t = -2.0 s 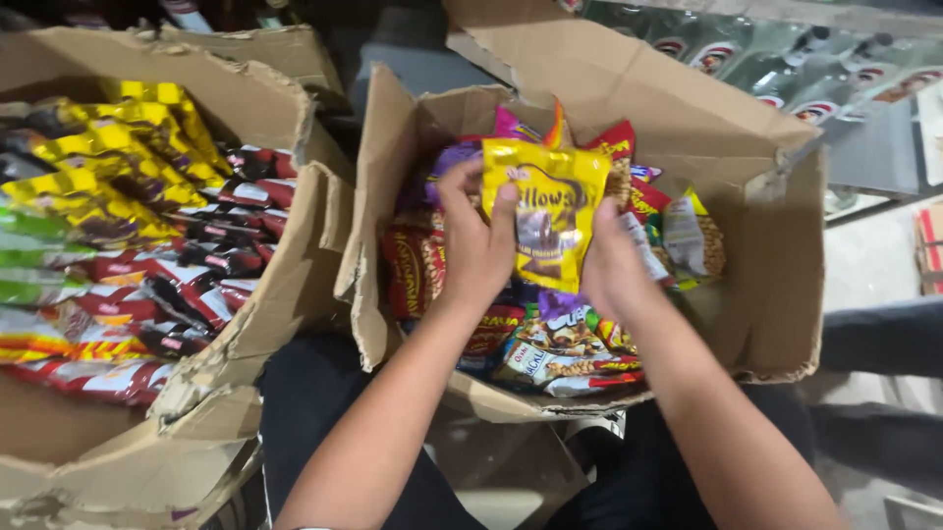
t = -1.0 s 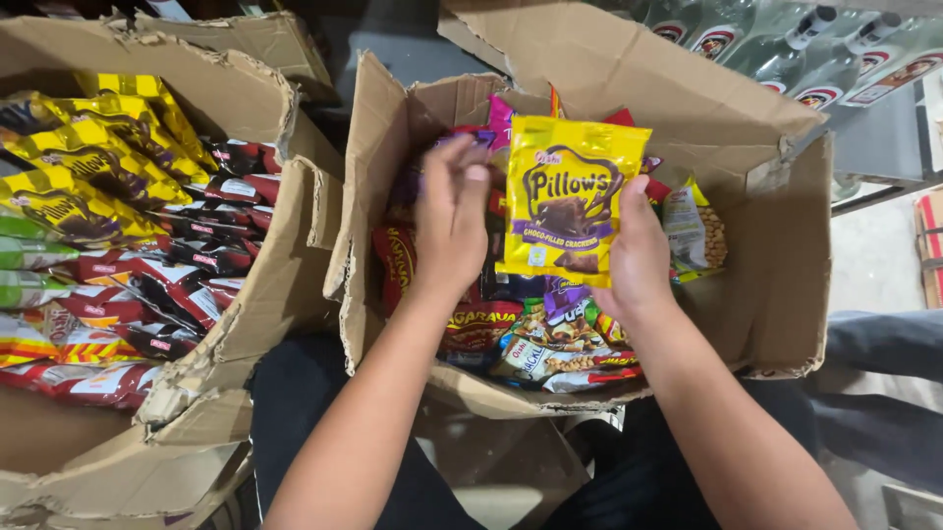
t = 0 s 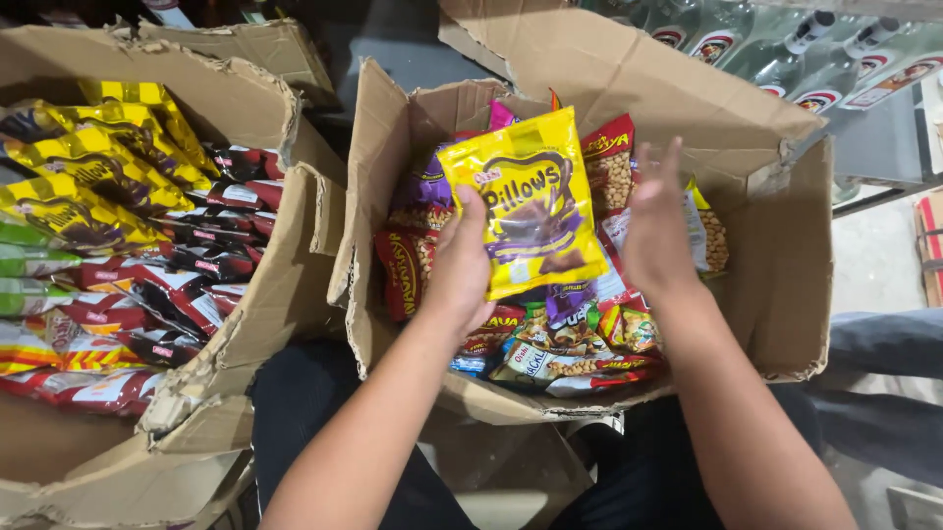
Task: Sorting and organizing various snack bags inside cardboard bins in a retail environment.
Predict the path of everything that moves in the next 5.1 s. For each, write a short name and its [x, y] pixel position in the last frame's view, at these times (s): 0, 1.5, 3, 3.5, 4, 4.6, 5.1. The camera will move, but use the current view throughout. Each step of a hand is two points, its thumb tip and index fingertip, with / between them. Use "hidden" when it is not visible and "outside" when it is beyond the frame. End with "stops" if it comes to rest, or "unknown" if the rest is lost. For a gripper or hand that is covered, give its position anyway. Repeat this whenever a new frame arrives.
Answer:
yellow Pillows snack bag: [525, 203] [535, 200] [565, 212] [551, 236] [528, 197] [509, 189] [529, 229]
left hand: [465, 190]/[513, 184] [569, 253]/[545, 183] [542, 227]/[550, 197] [518, 208]/[500, 150] [491, 186]/[500, 173] [488, 201]/[504, 174] [495, 200]/[491, 199]
right hand: [643, 181]/[653, 143] [609, 246]/[547, 190] [578, 230]/[557, 193] [584, 303]/[527, 216] [558, 251]/[558, 195] [500, 299]/[511, 198] [572, 210]/[554, 185]

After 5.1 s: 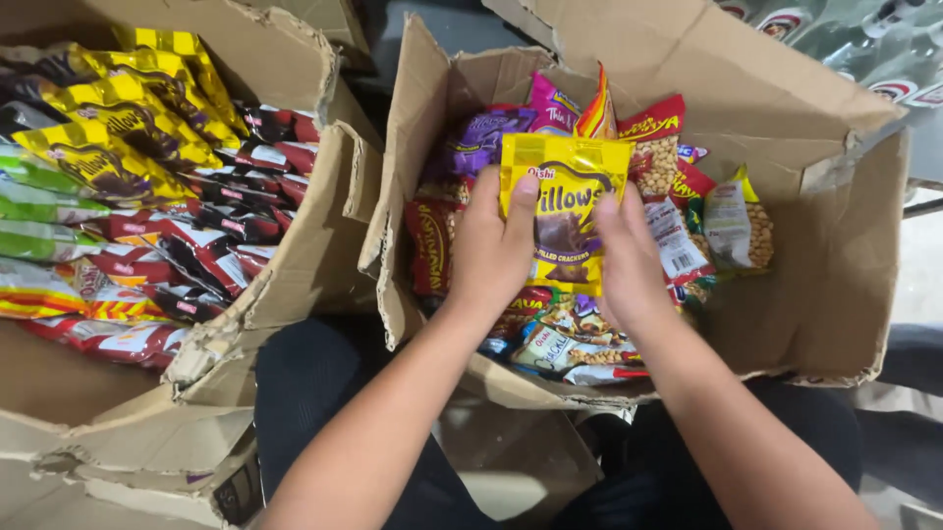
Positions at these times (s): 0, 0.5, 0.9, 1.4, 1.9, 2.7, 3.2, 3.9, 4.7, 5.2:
yellow Pillows snack bag: [563, 211] [567, 210] [573, 206] [569, 203] [561, 238] outside [52, 222] [67, 204] [90, 201] [49, 220]
left hand: [533, 176]/[526, 176] [521, 170]/[526, 180] [526, 175]/[522, 183] [525, 168]/[536, 183] [495, 205]/[492, 216] outside outside [47, 213]/outside [90, 237]/outside [88, 278]/[50, 242]
right hand: [611, 194]/[592, 167] [604, 191]/[585, 181] [610, 187]/[595, 174] [614, 180]/[589, 176] [606, 226]/[587, 179] outside [60, 246]/[80, 223] [80, 236]/[75, 201] [108, 227]/[128, 198] [87, 243]/[104, 199]

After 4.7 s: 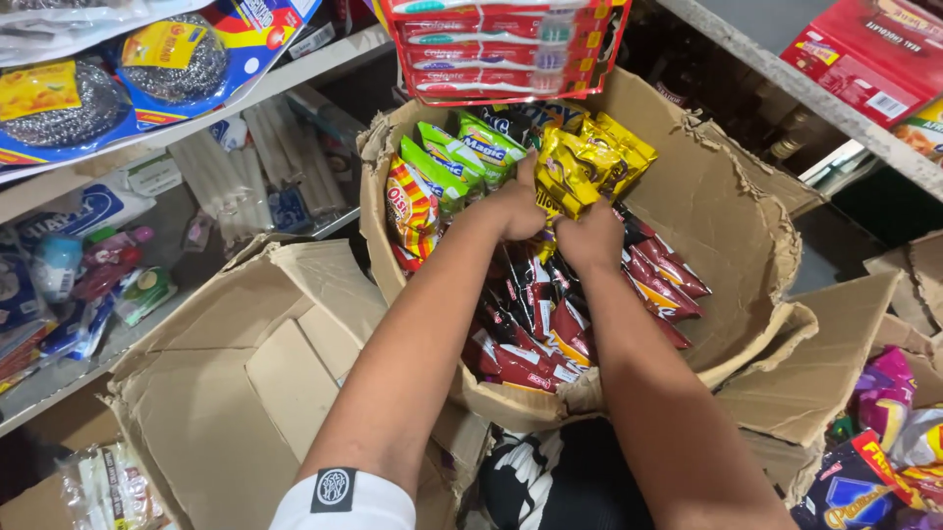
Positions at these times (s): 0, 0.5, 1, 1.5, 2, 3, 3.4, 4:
yellow Pillows snack bag: [554, 191] [532, 187] [506, 200] [503, 189] [513, 190] [547, 182] stops
left hand: [548, 216]/[525, 147] [537, 243]/[523, 201] [457, 255]/[455, 247] [502, 236]/[498, 212] [496, 255]/[503, 247] [546, 206]/[543, 180] outside outside/[936, 496]
right hand: [559, 217]/[581, 209] [541, 217]/[575, 200] [521, 212]/[556, 199] [509, 222]/[514, 197] [501, 238]/[499, 204] [525, 234]/[552, 161] outside outside

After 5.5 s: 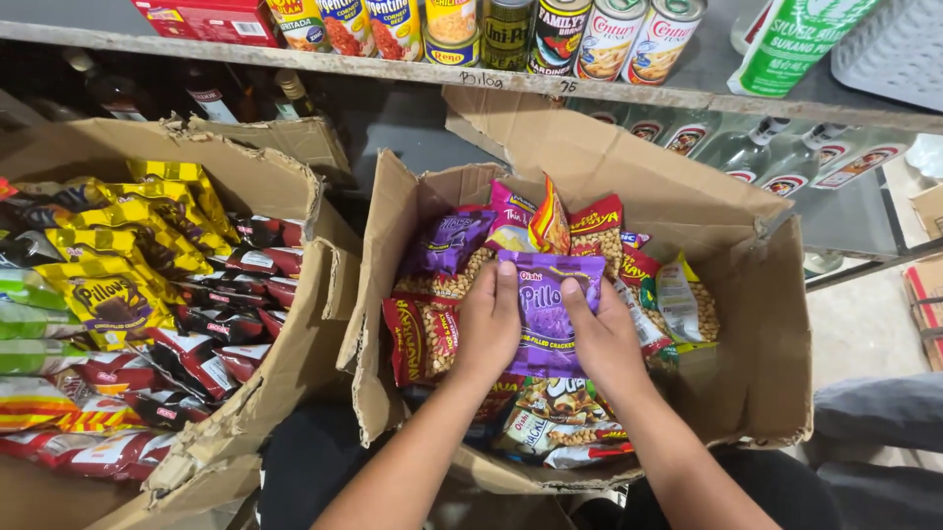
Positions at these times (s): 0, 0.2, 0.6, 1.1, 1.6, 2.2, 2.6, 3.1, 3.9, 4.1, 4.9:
purple Pillows snack bag: [548, 312] [546, 316] [539, 321] [540, 320] [551, 306] [546, 317] [550, 308] [555, 296] [549, 299] [537, 267] [528, 302]
left hand: [508, 264]/[518, 275] [510, 266]/[525, 273] [492, 262]/[518, 275] [498, 262]/[506, 277] [520, 271]/[523, 279] [502, 272]/[527, 273] [510, 270]/[499, 282] [558, 308]/[536, 254] [535, 288]/[540, 269] [519, 277]/[533, 261] [507, 272]/[519, 276]
right hand: [569, 281]/[554, 273] [564, 285]/[551, 278] [553, 290]/[543, 285] [574, 282]/[545, 281] [595, 269]/[566, 264] [588, 276]/[556, 277] [595, 266]/[561, 271] [575, 268]/[543, 262] [588, 268]/[606, 248] [513, 333]/[526, 262] [548, 281]/[580, 244]

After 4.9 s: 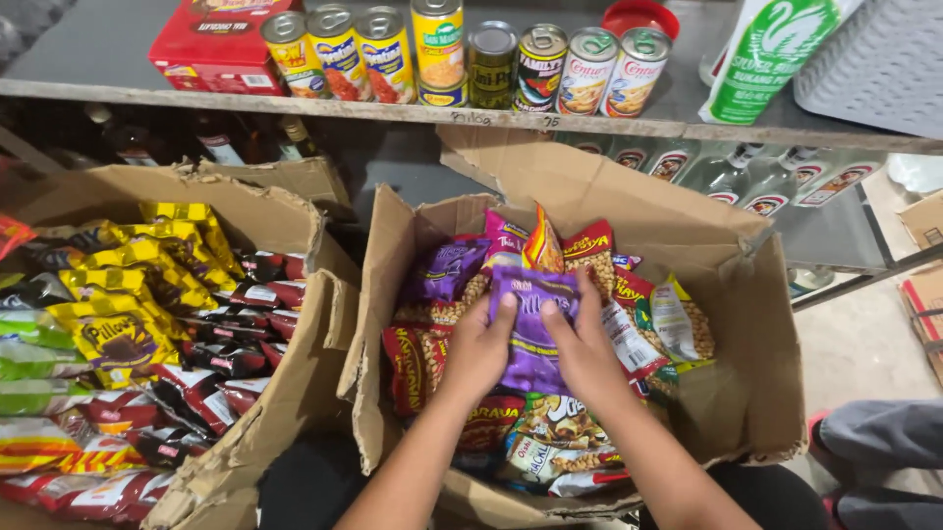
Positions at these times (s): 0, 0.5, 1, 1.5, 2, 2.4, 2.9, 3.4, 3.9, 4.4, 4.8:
purple Pillows snack bag: [532, 327] [516, 338] [530, 327] [535, 326] [554, 312] [552, 315] [514, 319] [532, 331] [554, 325] [565, 326] [557, 319]
left hand: [511, 297]/[523, 301] [485, 297]/[487, 301] [491, 297]/[510, 308] [491, 297]/[501, 302] [523, 317]/[514, 264] [538, 320]/[501, 270] [514, 339]/[556, 309] [499, 357]/[559, 325] [540, 318]/[543, 275] [502, 283]/[493, 263] [522, 292]/[538, 296]
right hand: [551, 306]/[582, 270] [517, 331]/[531, 277] [548, 302]/[570, 262] [564, 291]/[531, 295] [589, 278]/[543, 284] [581, 286]/[541, 282] [525, 361]/[528, 278] [628, 279]/[632, 243] [584, 310]/[537, 292] [613, 292]/[569, 283] [591, 290]/[568, 286]

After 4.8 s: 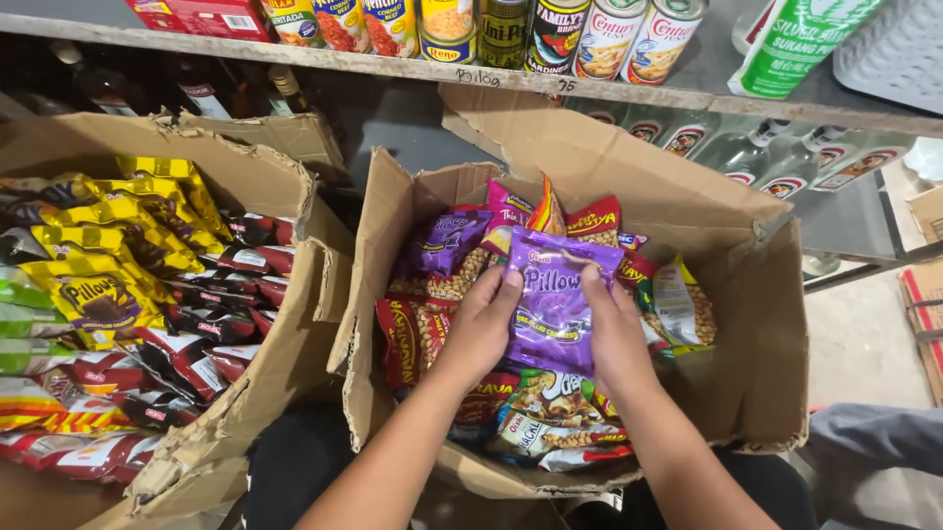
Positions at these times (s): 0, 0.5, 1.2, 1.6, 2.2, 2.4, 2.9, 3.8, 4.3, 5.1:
purple Pillows snack bag: [556, 300] [549, 296] [551, 295] [326, 324] outside [58, 356] [70, 365] [52, 348] [1, 372] [1, 372]
purple Pillows snack bag: [445, 241] [445, 241] [445, 241] [445, 241] [445, 241] [445, 241] [445, 241] [445, 241] [445, 241] [434, 274]
left hand: [518, 271]/[535, 276] [514, 273]/[531, 281] [512, 280]/[517, 275] [275, 332]/[281, 296] outside [34, 337]/[37, 346] [43, 344]/outside [83, 367]/[7, 307] [110, 326]/[68, 285] [407, 303]/[381, 280]
right hand: [593, 270]/[568, 265] [588, 266]/[565, 260] [583, 287]/[586, 270] [399, 345]/[407, 285] [33, 381]/[32, 356] [97, 373]/[90, 352] [101, 366]/[95, 353] [108, 361]/[126, 340] [129, 322]/[117, 303] [444, 292]/[445, 261]

